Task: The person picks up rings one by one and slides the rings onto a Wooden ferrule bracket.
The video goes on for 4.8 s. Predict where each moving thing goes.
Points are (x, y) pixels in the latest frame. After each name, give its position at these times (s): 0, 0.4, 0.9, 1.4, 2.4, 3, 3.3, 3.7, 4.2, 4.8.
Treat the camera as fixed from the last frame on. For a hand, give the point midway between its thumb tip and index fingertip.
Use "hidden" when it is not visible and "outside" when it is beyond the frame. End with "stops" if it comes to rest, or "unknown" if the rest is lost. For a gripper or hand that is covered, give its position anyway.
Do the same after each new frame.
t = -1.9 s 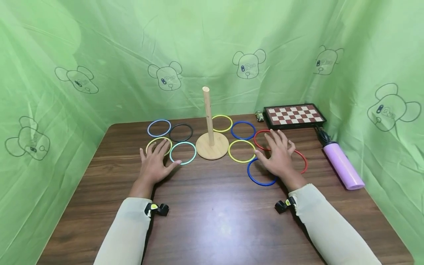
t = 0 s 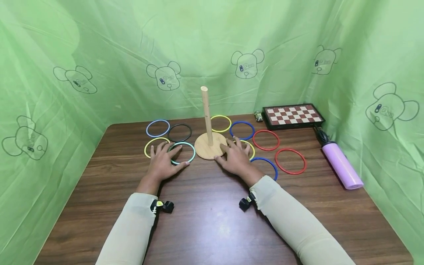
mint green ring: (182, 153) (180, 149) (178, 138) (173, 114) (196, 95) (204, 108) (206, 119) (208, 133) (211, 140) (212, 143)
left hand: (182, 155) (181, 151) (180, 139) (174, 114) (196, 94) (201, 105) (204, 117) (207, 132) (209, 139) (210, 142)

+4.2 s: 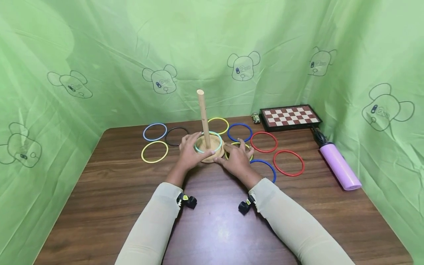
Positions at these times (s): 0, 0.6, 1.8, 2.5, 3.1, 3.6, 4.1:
left hand: (206, 142) (207, 145) (188, 140) (157, 148) (155, 152) (155, 152) (155, 147)

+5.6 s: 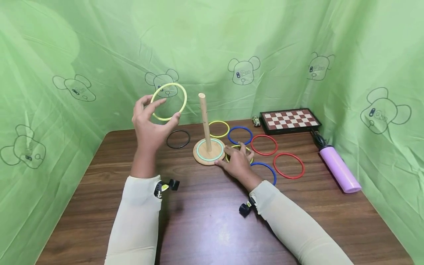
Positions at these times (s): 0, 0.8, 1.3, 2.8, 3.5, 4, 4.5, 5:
yellow ring: (168, 102) (196, 107) (202, 129) (209, 149) stops
left hand: (170, 106) (195, 109) (202, 132) (208, 150) (205, 148) (187, 145) (177, 142) (161, 137)

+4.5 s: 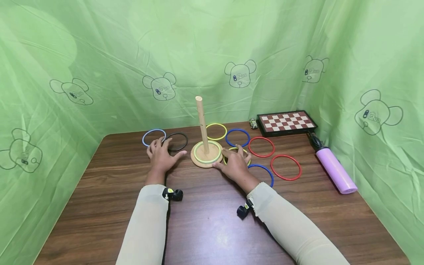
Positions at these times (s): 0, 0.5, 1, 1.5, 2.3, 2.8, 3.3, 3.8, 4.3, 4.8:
light blue ring: (154, 138) (154, 138) (154, 138) (152, 142) (152, 142) (152, 142) (150, 139) (156, 132) (161, 118) (166, 110)
left hand: (175, 145) (159, 140) (152, 142) (153, 148) (150, 142) (150, 144) (146, 138) (155, 132) (159, 120) (165, 113)

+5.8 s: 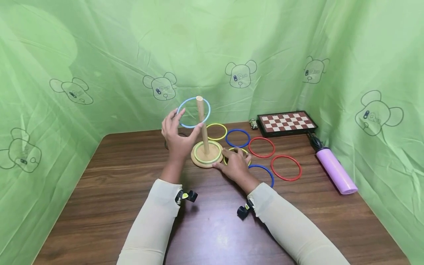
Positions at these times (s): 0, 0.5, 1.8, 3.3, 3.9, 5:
light blue ring: (193, 112) (203, 132) (208, 149) stops
left hand: (192, 116) (199, 135) (203, 150) (205, 153) (187, 144) (175, 143)

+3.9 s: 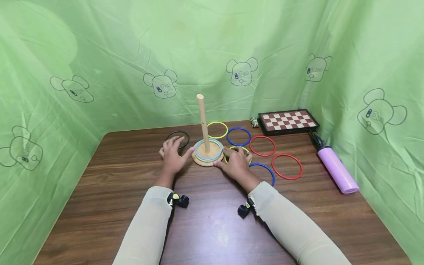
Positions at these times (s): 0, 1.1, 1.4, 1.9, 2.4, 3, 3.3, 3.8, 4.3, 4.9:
black ring: (178, 141) (177, 140) (177, 141) (179, 142) (180, 139) (176, 129) (172, 121) (167, 111) (171, 105) (189, 107)
left hand: (187, 143) (176, 142) (175, 142) (177, 142) (178, 139) (175, 131) (171, 124) (165, 114) (167, 112) (187, 115)

